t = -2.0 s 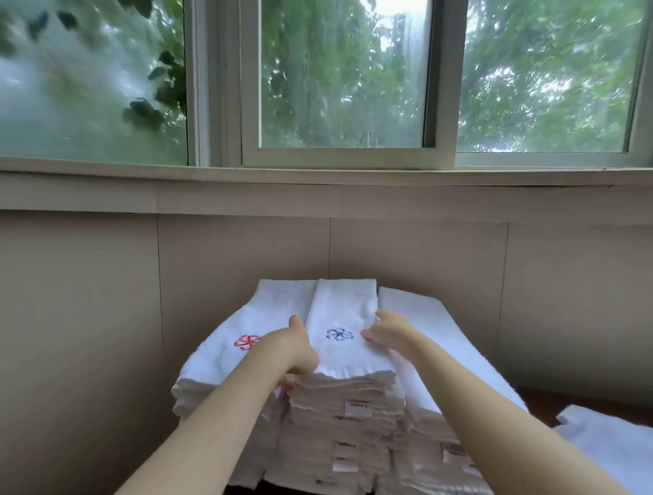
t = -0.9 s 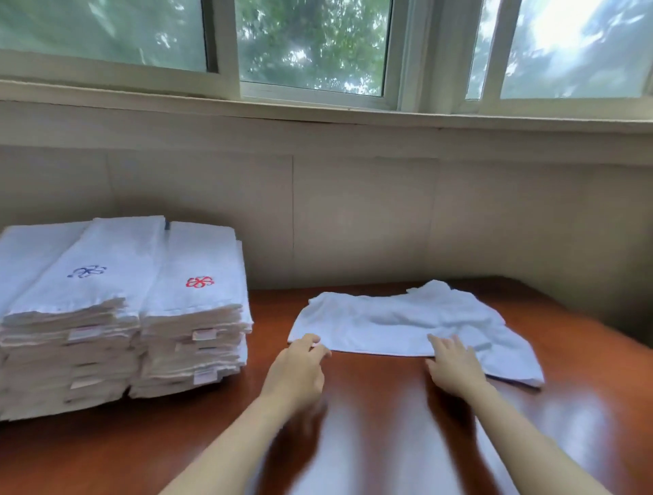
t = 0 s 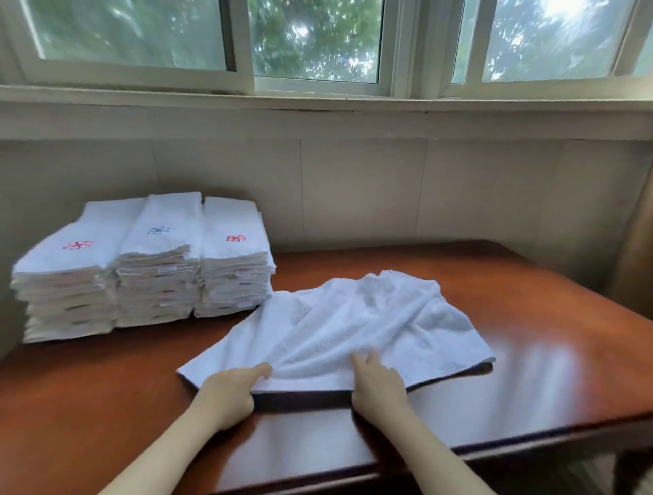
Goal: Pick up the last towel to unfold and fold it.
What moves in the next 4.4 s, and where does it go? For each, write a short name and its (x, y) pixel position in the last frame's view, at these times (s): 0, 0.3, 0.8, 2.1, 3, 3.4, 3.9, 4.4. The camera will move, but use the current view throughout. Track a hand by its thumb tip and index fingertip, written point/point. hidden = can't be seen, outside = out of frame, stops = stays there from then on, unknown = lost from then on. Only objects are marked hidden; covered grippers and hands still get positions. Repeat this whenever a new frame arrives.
white towel with red flower: (342, 332) (287, 363) (236, 300) (230, 195) (264, 383) (251, 384) (240, 382) (263, 375)
left hand: (240, 389)/(268, 370) (148, 438)/(152, 437) (23, 258)/(47, 252) outside (161, 354)/(149, 338) (115, 336)/(109, 323) (80, 331)/(88, 328) (51, 410)/(66, 379)
right hand: (365, 379)/(357, 352) (410, 383)/(402, 377) (386, 250)/(370, 236) (469, 101)/(477, 95) (338, 322)/(339, 314) (344, 305)/(342, 300) (348, 282)/(344, 278) (365, 339)/(353, 317)

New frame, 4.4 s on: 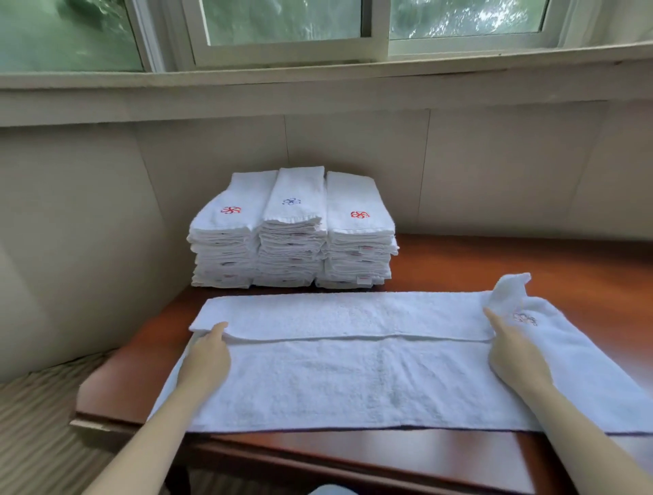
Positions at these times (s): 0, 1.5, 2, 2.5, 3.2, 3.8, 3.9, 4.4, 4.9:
white towel with red flower: (383, 357) (435, 362) (417, 373) (390, 378) (390, 378) (393, 396) (399, 396) (367, 355) (376, 334)
left hand: (213, 344)/(222, 321) (611, 309)/(608, 328) (494, 383)/(493, 343) (416, 353)/(410, 320) (291, 370)/(292, 337) (201, 428)/(224, 402) (178, 409)/(204, 385) (187, 318)/(193, 322) (210, 314)/(209, 307)
right hand: (504, 345)/(486, 317) (605, 346)/(601, 346) (617, 367)/(614, 335) (516, 344)/(534, 331) (486, 351)/(486, 347) (406, 464)/(399, 439) (430, 488)/(406, 457) (475, 333)/(473, 338) (433, 303)/(450, 307)

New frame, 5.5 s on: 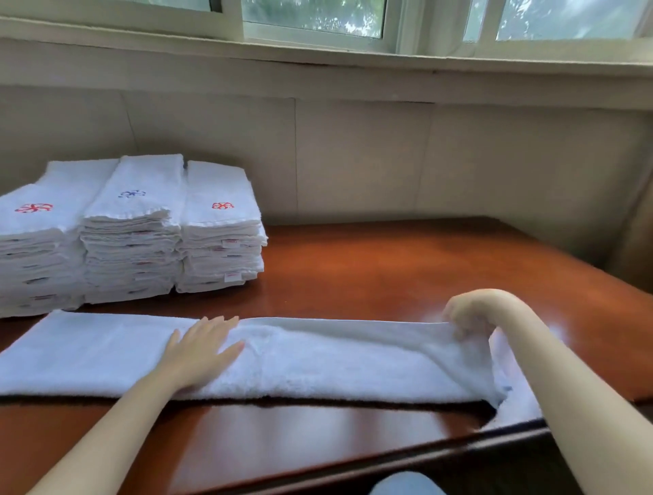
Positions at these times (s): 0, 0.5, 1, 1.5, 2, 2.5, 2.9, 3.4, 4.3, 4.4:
white towel with red flower: (260, 357) (288, 357) (291, 360) (280, 368) (252, 361) (252, 361) (253, 361) (308, 355) (356, 339) (368, 341)
left hand: (239, 341)/(235, 315) (299, 334)/(291, 312) (296, 332)/(288, 311) (297, 334)/(289, 313) (274, 329)/(263, 311) (76, 345)/(12, 354) (80, 340)/(48, 319) (201, 318)/(221, 312) (254, 315)/(243, 311) (271, 318)/(257, 316)
right hand: (464, 335)/(453, 340) (473, 311)/(476, 313) (485, 326)/(499, 346) (501, 345)/(506, 342) (355, 329)/(360, 312) (293, 326)/(291, 301) (246, 344)/(243, 337) (286, 335)/(295, 327) (435, 290)/(435, 292) (463, 293)/(471, 298)

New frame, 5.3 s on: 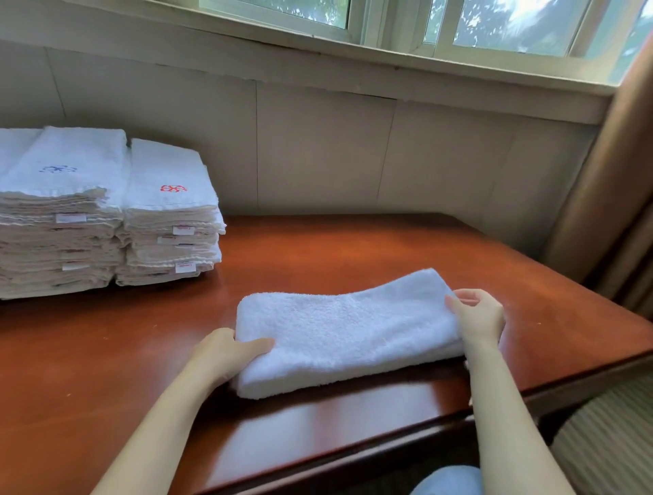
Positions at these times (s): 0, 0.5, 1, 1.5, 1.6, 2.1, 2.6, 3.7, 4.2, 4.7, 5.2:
white towel with red flower: (349, 332) (348, 335) (349, 331) (323, 325) (307, 308) (308, 330) (311, 333) (325, 331) (329, 331) (331, 332) (318, 348)
left hand: (273, 339)/(250, 355) (274, 337)/(236, 333) (274, 332)/(267, 333) (210, 290)/(216, 293) (197, 282)/(201, 280) (210, 329)/(189, 312) (221, 330)/(191, 324) (242, 361)/(222, 338) (260, 345)/(264, 287) (303, 369)/(273, 310) (260, 384)/(253, 350)
right hand: (448, 300)/(451, 298) (445, 309)/(449, 313) (430, 302)/(420, 297) (293, 328)/(283, 293) (296, 286)/(292, 277) (358, 300)/(357, 315) (401, 311)/(407, 284) (432, 313)/(417, 299) (365, 279)/(358, 264) (373, 283)/(372, 279) (376, 298)/(408, 279)

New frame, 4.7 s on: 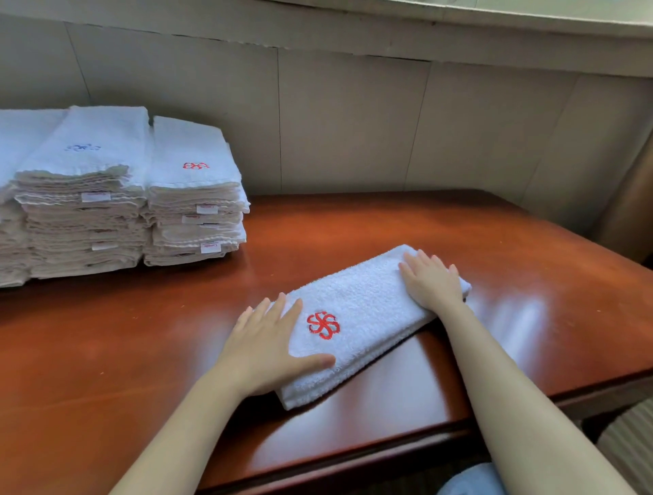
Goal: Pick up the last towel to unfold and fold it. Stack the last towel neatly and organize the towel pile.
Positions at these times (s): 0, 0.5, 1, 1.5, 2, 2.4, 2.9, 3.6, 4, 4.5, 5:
white towel with red flower: (362, 316) (348, 333) (332, 342) (285, 310) (182, 131) (193, 145) stops
left hand: (333, 355)/(300, 293) (289, 370)/(280, 333) (299, 348)/(291, 298) (245, 324)/(261, 277) (138, 137)/(138, 129) (155, 145)/(152, 153) (169, 158)/(152, 140) (162, 186)/(158, 179) (145, 231)/(133, 177) (159, 185)/(158, 148) (155, 187)/(161, 157)
right hand: (406, 264)/(404, 261) (409, 281)/(445, 261) (360, 302)/(352, 279) (319, 268)/(334, 220) (200, 120)/(222, 108) (218, 145)/(224, 134) (159, 137)/(155, 135) (156, 155)/(150, 147) (209, 216)/(184, 179) (214, 196)/(198, 153) (195, 194)/(181, 161)

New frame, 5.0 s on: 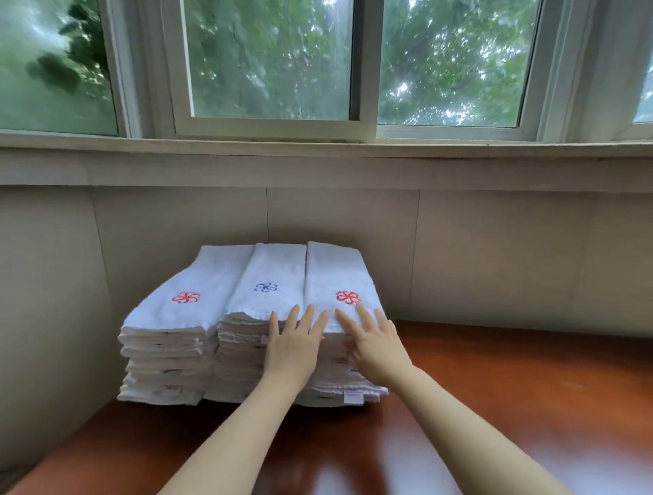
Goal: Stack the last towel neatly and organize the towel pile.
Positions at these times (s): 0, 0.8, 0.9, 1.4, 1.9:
left hand: (315, 331)/(323, 302) (309, 270)/(299, 264) (315, 268)/(305, 259) (319, 258)/(311, 250) (306, 267)/(295, 254)
right hand: (347, 339)/(338, 306) (369, 278)/(362, 287) (357, 282)/(356, 287) (352, 259)/(367, 251) (305, 282)/(308, 269)

